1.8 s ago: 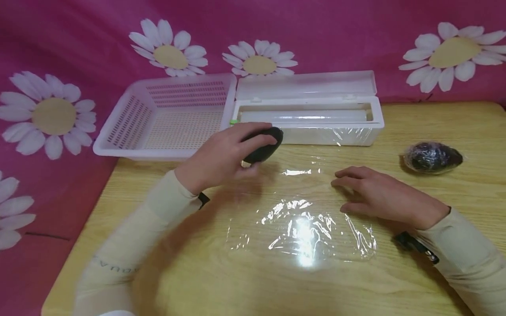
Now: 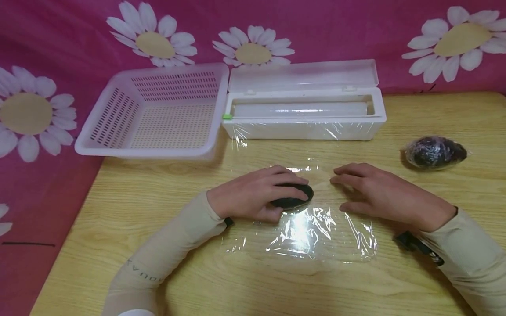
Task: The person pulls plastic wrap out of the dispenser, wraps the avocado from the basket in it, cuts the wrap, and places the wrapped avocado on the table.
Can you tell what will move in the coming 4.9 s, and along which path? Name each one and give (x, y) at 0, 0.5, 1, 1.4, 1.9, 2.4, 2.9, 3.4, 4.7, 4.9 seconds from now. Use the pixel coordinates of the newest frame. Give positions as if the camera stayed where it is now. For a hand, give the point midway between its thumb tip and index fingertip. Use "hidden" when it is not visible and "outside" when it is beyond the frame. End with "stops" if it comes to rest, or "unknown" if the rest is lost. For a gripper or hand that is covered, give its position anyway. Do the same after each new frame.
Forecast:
left hand: (295, 202) (295, 200) (293, 196) (280, 190) (267, 199) (260, 226) (248, 243) (243, 247) (244, 244) (243, 241)
right hand: (335, 193) (335, 193) (334, 193) (334, 193) (333, 193) (331, 204) (333, 240) (352, 258) (348, 245) (347, 246)

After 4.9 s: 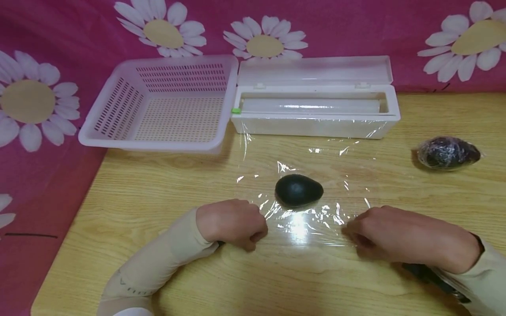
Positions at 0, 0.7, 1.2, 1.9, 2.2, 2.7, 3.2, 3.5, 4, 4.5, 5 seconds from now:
dark green avocado: (299, 190) (299, 190) (299, 190) (299, 190) (299, 190) (299, 190) (299, 190) (299, 190) (299, 190) (291, 183) (292, 179)
sheet of clear plastic wrap: (308, 202) (308, 196) (307, 189) (308, 182) (309, 181) (309, 177) (307, 173) (307, 171) (307, 170) (303, 166) (301, 164)
left hand: (251, 238) (249, 230) (250, 221) (251, 195) (249, 190) (252, 182) (257, 167) (260, 165) (263, 168) (267, 170) (268, 168)
right hand: (356, 245) (360, 243) (356, 233) (368, 213) (371, 201) (368, 188) (355, 175) (351, 173) (344, 174) (306, 187) (296, 182)

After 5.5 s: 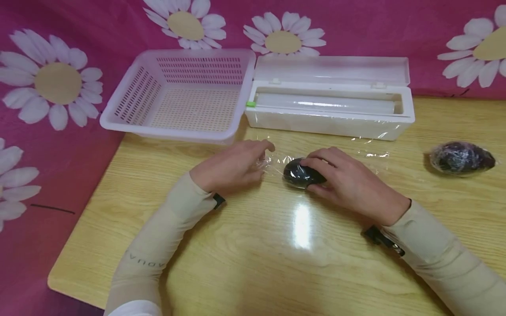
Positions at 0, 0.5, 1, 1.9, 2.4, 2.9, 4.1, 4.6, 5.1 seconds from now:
sheet of clear plastic wrap: (309, 159) (312, 159) (315, 159) (318, 158) (316, 158) (320, 160) (327, 162) (318, 161) (316, 158)
left hand: (271, 161) (281, 160) (293, 161) (300, 157) (302, 165) (304, 174) (303, 174) (306, 175) (307, 169)
right hand: (307, 175) (306, 177) (306, 178) (307, 176) (309, 176) (312, 173) (352, 165) (328, 160) (322, 164)

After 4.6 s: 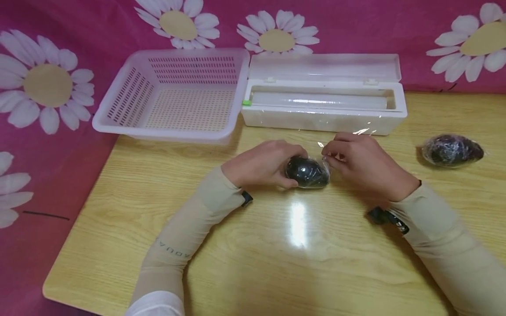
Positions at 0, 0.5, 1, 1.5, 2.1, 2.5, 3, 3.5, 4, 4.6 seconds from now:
dark green avocado: (306, 172) (307, 169) (307, 163) (308, 160) (307, 153) (309, 149) (308, 148) (308, 150) (308, 150) (306, 155)
sheet of clear plastic wrap: (315, 158) (313, 154) (311, 151) (311, 147) (309, 142) (311, 138) (311, 137) (310, 137) stops
left hand: (302, 172) (304, 167) (303, 159) (305, 159) (303, 150) (305, 150) (301, 146) (303, 148) (301, 144) (288, 137)
right hand: (324, 157) (318, 161) (311, 166) (314, 162) (314, 154) (315, 151) (316, 149) (312, 153) (311, 152) (308, 156)

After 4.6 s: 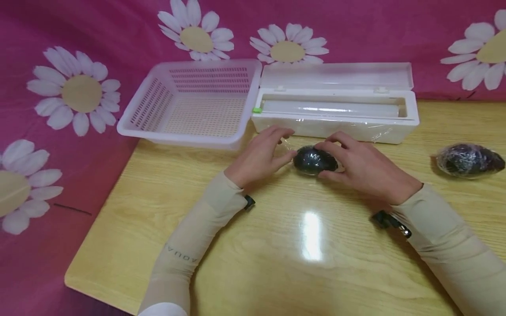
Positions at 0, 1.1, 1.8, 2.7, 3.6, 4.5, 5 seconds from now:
green slide cutter: (257, 110) (257, 110) (257, 110) (257, 110) (259, 109) (265, 110) (268, 111)
left hand: (296, 143) (270, 131) (274, 136) (283, 126) (265, 111) (269, 116) (270, 114)
right hand: (317, 161) (314, 163) (365, 123) (401, 130) stops

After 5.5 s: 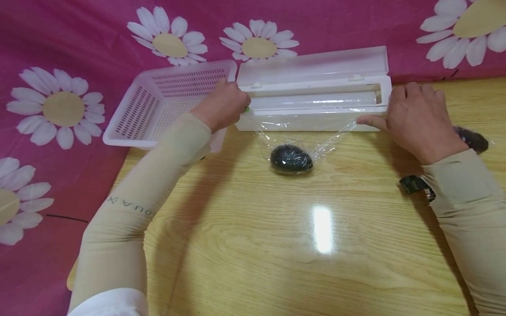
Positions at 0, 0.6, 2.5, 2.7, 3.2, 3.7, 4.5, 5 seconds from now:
green slide cutter: (247, 109) (252, 109) (291, 108) (292, 108) (296, 108) (310, 107) (334, 106) hidden
left hand: (248, 112) (252, 112) (283, 113) (285, 113) (289, 110) (298, 111) (327, 110) (349, 114)

